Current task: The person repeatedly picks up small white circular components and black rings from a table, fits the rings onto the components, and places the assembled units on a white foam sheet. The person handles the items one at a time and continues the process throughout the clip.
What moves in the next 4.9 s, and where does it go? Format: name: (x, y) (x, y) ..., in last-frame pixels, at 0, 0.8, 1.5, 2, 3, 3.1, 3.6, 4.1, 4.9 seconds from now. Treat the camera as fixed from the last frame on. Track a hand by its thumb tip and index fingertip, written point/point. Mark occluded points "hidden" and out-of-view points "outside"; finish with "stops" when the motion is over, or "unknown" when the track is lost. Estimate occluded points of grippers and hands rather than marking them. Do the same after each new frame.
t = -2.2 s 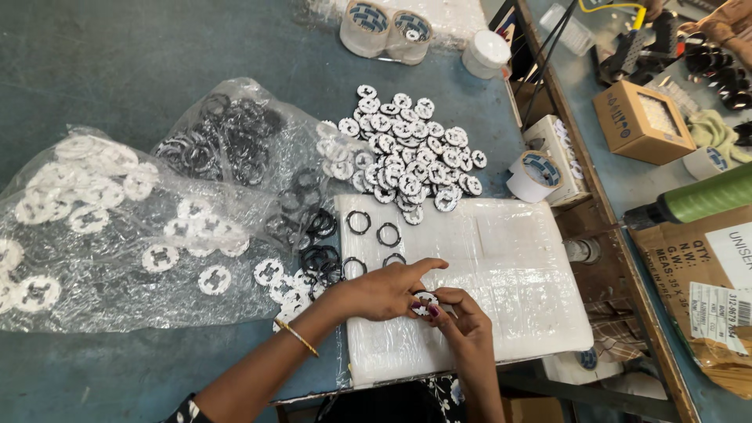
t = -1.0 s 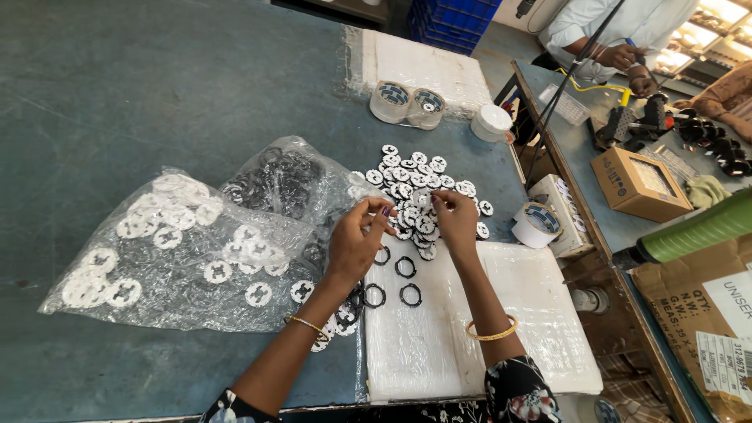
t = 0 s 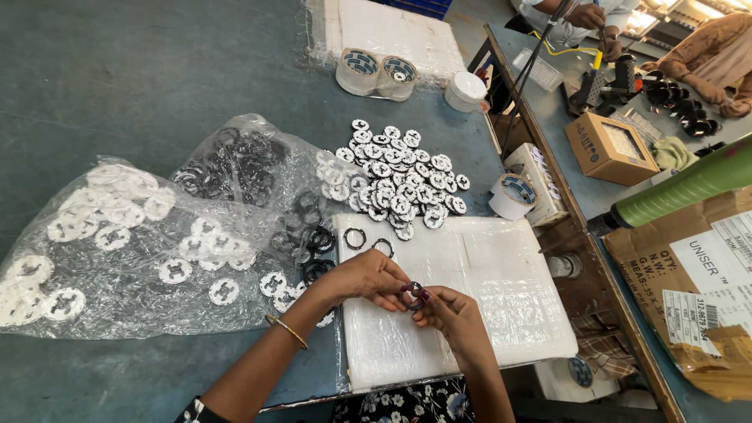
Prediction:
black ring: (412, 296) (406, 283) (381, 235) (381, 237) (395, 272) (394, 273) (405, 289) (407, 299) (410, 302)
white slotted plastic disc: hidden hidden (324, 315) (320, 351) (402, 321) (405, 321) (424, 300) (410, 299) (411, 303)
left hand: (405, 286)/(408, 290) (403, 275)/(404, 280) (375, 223)/(383, 229) (377, 227)/(384, 231) (396, 263)/(393, 272) (396, 265)/(392, 272) (401, 278)/(406, 285) (393, 292)/(408, 291) (402, 303)/(414, 302)
right hand: (428, 295)/(415, 296) (421, 287)/(419, 274) (330, 333)/(330, 322) (324, 374)/(316, 340) (397, 337)/(408, 308) (400, 339)/(410, 305) (417, 313)/(431, 289) (406, 316)/(415, 285) (409, 318)/(412, 290)

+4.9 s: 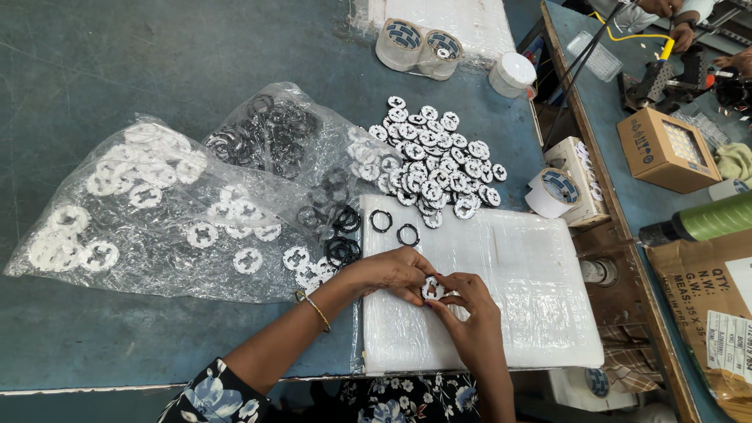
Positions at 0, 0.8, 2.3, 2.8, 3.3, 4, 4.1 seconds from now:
left hand: (422, 287)/(434, 287) (431, 268)/(437, 263) unknown
right hand: (429, 304)/(435, 276) (438, 249)/(440, 242) unknown

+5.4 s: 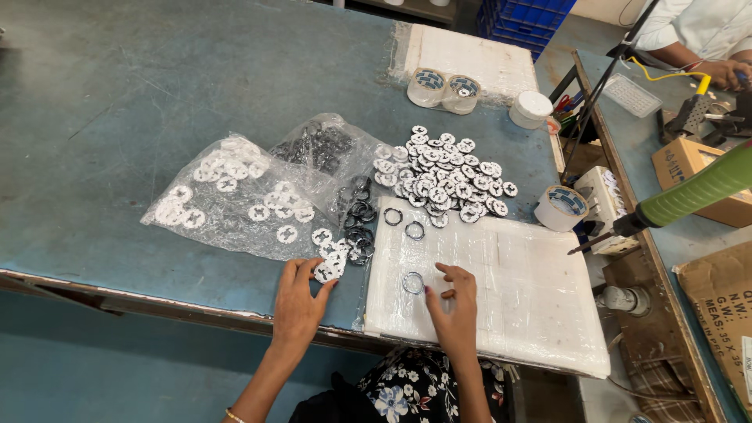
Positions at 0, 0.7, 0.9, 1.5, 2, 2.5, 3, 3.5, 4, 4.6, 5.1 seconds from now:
black ring: (412, 282) (412, 282) (412, 282) (412, 293) (428, 290) (433, 291) (436, 289) (435, 292) stops
white slotted plastic disc: (323, 273) (416, 309) (454, 307) (454, 308) (439, 295) (445, 290) (437, 289) (435, 292) stops
left hand: (336, 284)/(321, 260) (414, 324)/(424, 285) (413, 313)/(417, 268) (417, 286)/(412, 278) (430, 296)/(438, 271) (427, 298)/(436, 275) (426, 292)/(439, 274) (428, 295)/(441, 277) (430, 291)/(437, 278) (433, 296)/(434, 289) (435, 296)/(435, 288)
right hand: (426, 291)/(435, 267) (429, 314)/(427, 300) (455, 310)/(455, 301) (460, 311)/(460, 304) (445, 300)/(442, 295) (454, 292)/(451, 285) (448, 290)/(447, 280) (444, 291)/(444, 282) (441, 292)/(441, 283) (446, 302)/(446, 294) (445, 302)/(445, 294)

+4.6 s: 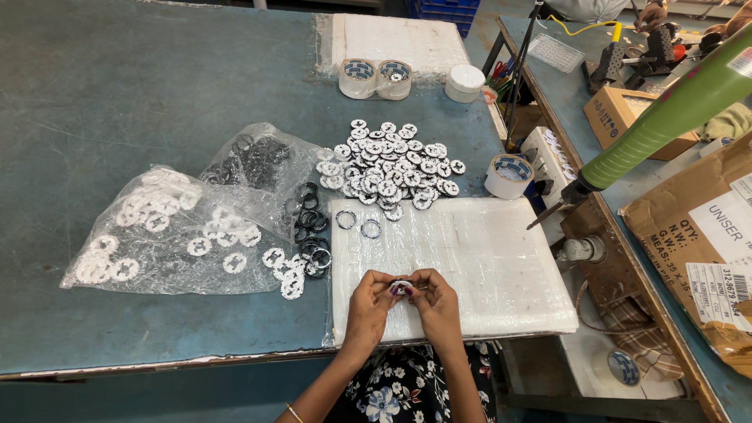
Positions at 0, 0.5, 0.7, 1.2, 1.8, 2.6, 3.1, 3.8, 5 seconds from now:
black ring: (401, 288) (400, 286) (405, 287) (401, 292) (403, 287) (402, 293) (402, 288) (402, 285) (390, 275)
white slotted plastic disc: (401, 288) (399, 286) (405, 287) (401, 292) (403, 287) (402, 293) (403, 292) (440, 281) (395, 277)
left hand: (395, 287)/(396, 280) (397, 287)/(396, 279) (401, 287)/(401, 280) (401, 286)/(403, 284) (395, 280)/(405, 278) (391, 279)/(407, 284) (389, 275)/(404, 279) (391, 274)/(403, 275) (377, 268)/(390, 251)
right hand: (410, 289)/(408, 281) (408, 290)/(407, 282) (410, 290)/(410, 284) (407, 294)/(409, 290) (410, 290)/(413, 281) (411, 293)/(411, 287) (413, 297)/(414, 289) (449, 283)/(449, 274) (408, 280)/(404, 275)

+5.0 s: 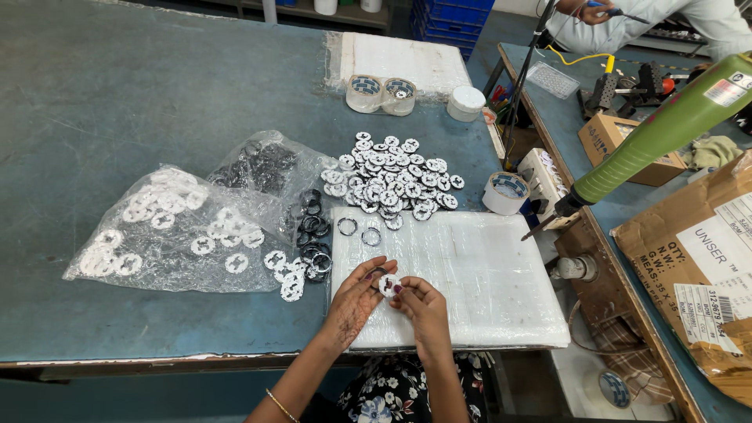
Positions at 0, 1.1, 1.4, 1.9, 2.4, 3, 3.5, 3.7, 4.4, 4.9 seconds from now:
black ring: (384, 282) (390, 280) (390, 280) (389, 278) (388, 278) (386, 280) (389, 285) (391, 285) (400, 291) (434, 238)
white slotted plastic disc: (389, 284) (391, 280) (391, 280) (390, 278) (388, 278) (386, 280) (389, 285) (391, 285) (400, 291) (434, 238)
left hand: (372, 274)/(385, 259) (385, 282)/(391, 264) (386, 281)/(391, 265) (385, 281)/(389, 263) (384, 281)/(388, 263) (381, 279)/(385, 266) (385, 284)/(392, 276) (388, 286)/(391, 278) (398, 289)/(401, 284) (388, 267)/(388, 263)
right hand: (402, 288)/(398, 284) (404, 281)/(399, 277) (401, 280)/(398, 276) (403, 280)/(401, 277) (399, 281)/(397, 279) (397, 281)/(397, 277) (397, 288)/(397, 283) (397, 288)/(398, 285) (405, 293)/(407, 292) (439, 231)/(432, 232)

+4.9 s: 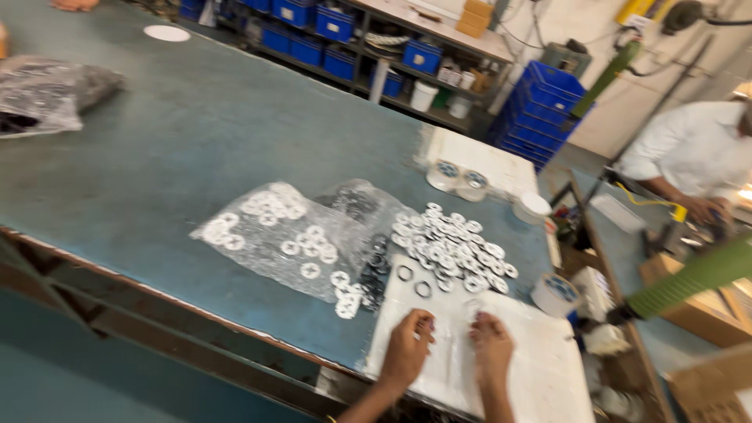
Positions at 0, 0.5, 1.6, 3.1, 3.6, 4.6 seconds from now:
black ring: (476, 317) (469, 254) hidden hidden hidden hidden
black ring: (404, 273) (404, 273) (422, 348) stops
white slotted plastic disc: (476, 317) (469, 254) hidden hidden hidden hidden
white slotted plastic disc: (345, 309) (345, 309) (345, 310) (434, 376) (452, 359) (452, 361)
left hand: (431, 325)/(431, 322) (432, 340)/(438, 338) (357, 319)/(342, 298) (427, 378)/(421, 376) (424, 370)/(416, 335) (426, 378)/(416, 335)
right hand: (482, 312)/(475, 311) (465, 255)/(464, 248) (430, 365)/(427, 355) (428, 392)/(444, 367) (447, 378)/(464, 350) (445, 377)/(455, 348)

